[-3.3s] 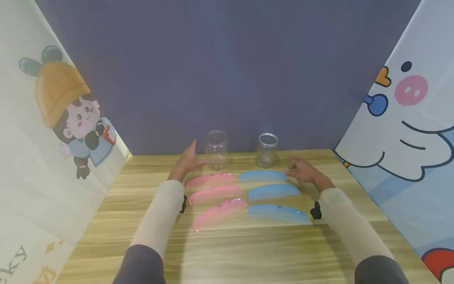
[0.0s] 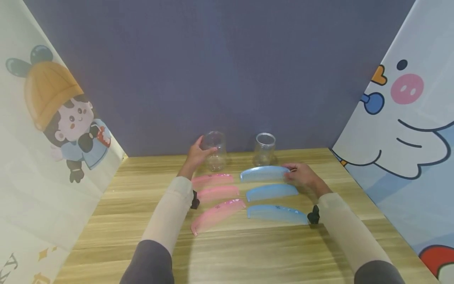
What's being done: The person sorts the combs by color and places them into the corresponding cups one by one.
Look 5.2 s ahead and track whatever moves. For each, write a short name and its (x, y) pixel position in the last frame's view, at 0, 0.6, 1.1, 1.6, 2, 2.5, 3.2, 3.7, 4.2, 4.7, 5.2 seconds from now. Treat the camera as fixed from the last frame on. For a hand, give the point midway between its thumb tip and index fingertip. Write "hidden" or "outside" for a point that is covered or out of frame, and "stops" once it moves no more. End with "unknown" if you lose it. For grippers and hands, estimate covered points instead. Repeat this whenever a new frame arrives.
blue plastic comb: (265, 172) (265, 172) (265, 174) (265, 172) (265, 164) (261, 152) (247, 134) (237, 133) (229, 134) (218, 147) (218, 147)
right hand: (286, 172) (286, 170) (285, 172) (284, 171) (285, 164) (281, 152) (267, 133) (254, 128) (246, 123) (250, 125) (264, 135)

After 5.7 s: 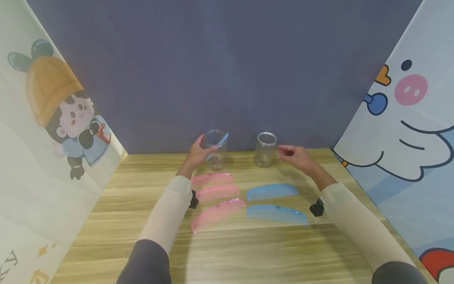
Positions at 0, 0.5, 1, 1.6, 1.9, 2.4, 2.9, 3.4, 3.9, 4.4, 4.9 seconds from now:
blue plastic comb: (272, 191) (272, 191) (272, 191) (272, 190) (273, 189) (273, 188) (274, 187) (273, 184) (272, 179) (270, 165) (266, 151)
right hand: (280, 152) (286, 171) (289, 182) (291, 190) (291, 192) (292, 191) (293, 188) (292, 183) (292, 177) (291, 163) (286, 150)

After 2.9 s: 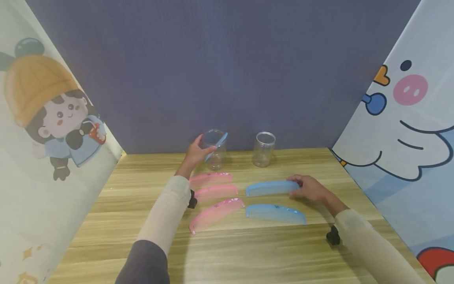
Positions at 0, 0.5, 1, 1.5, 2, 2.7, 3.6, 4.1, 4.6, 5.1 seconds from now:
blue plastic comb: (272, 187) (271, 184) (271, 179) (269, 165) (265, 151) (250, 131) (227, 130) (217, 143) stops
right hand: (291, 188) (291, 183) (291, 177) (290, 163) (285, 150) (270, 129) (247, 115) (254, 124) (269, 151) (279, 168)

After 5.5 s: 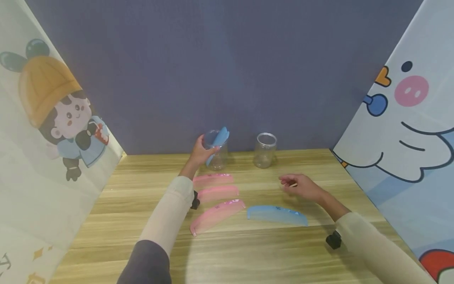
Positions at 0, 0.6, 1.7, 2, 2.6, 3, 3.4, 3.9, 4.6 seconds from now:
blue plastic comb: (277, 214) (277, 214) (278, 211) (278, 211) (280, 208) (281, 204) (280, 198) (277, 189) (270, 161)
right hand: (285, 184) (290, 203) (298, 220) (297, 216) (299, 211) (301, 205) (301, 197) (297, 187) (290, 161)

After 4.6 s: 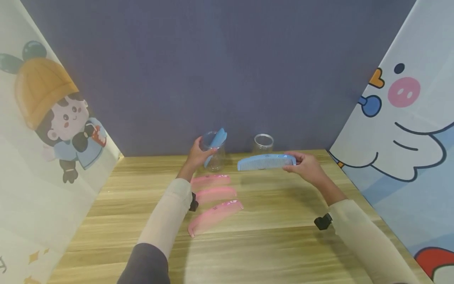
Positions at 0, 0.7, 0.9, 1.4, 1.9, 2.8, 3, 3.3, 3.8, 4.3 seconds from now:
blue plastic comb: (267, 162) (253, 141) (248, 136) (237, 129) (229, 130) (216, 143) stops
left hand: (210, 142) (209, 142) (209, 142) (209, 142) (209, 142) (209, 143) (206, 147) (201, 155) (193, 180) (193, 189)
right hand: (286, 162) (272, 141) (266, 135) (253, 125) (242, 121) (257, 125) (265, 129) (269, 137) (267, 142) (268, 143)

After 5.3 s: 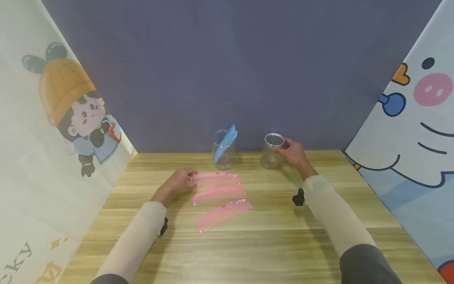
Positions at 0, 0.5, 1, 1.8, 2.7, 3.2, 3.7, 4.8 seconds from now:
pink plastic comb: (216, 178) (215, 174) (216, 171) (218, 170) (228, 159) (237, 146) (245, 138) (259, 134)
left hand: (198, 180) (199, 175) (201, 169) (204, 169) (213, 156) (222, 144) (230, 136) (249, 128)

